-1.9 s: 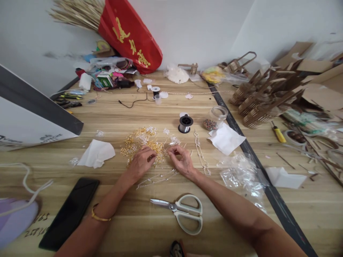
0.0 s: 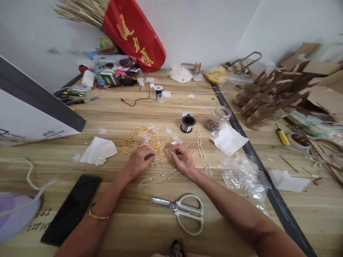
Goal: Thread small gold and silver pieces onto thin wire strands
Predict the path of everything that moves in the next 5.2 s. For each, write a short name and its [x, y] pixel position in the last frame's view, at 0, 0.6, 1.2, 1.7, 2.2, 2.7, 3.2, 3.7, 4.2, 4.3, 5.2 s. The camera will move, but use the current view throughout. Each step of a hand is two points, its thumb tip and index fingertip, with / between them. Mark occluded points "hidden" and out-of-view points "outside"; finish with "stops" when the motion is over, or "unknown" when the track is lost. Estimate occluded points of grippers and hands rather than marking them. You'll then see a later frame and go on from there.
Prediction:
tiny metallic bead: hidden [154, 152] [154, 152] [155, 153] [158, 156] [160, 157] stops
left hand: [155, 156]/[156, 157] [154, 153]/[154, 154] [154, 153]/[154, 154] [154, 153]/[154, 153] [159, 157]/[157, 156] [161, 160]/[161, 157] stops
right hand: [171, 153]/[170, 153] [171, 153]/[170, 153] [171, 153]/[170, 154] [171, 153]/[170, 154] [168, 160]/[166, 160] stops

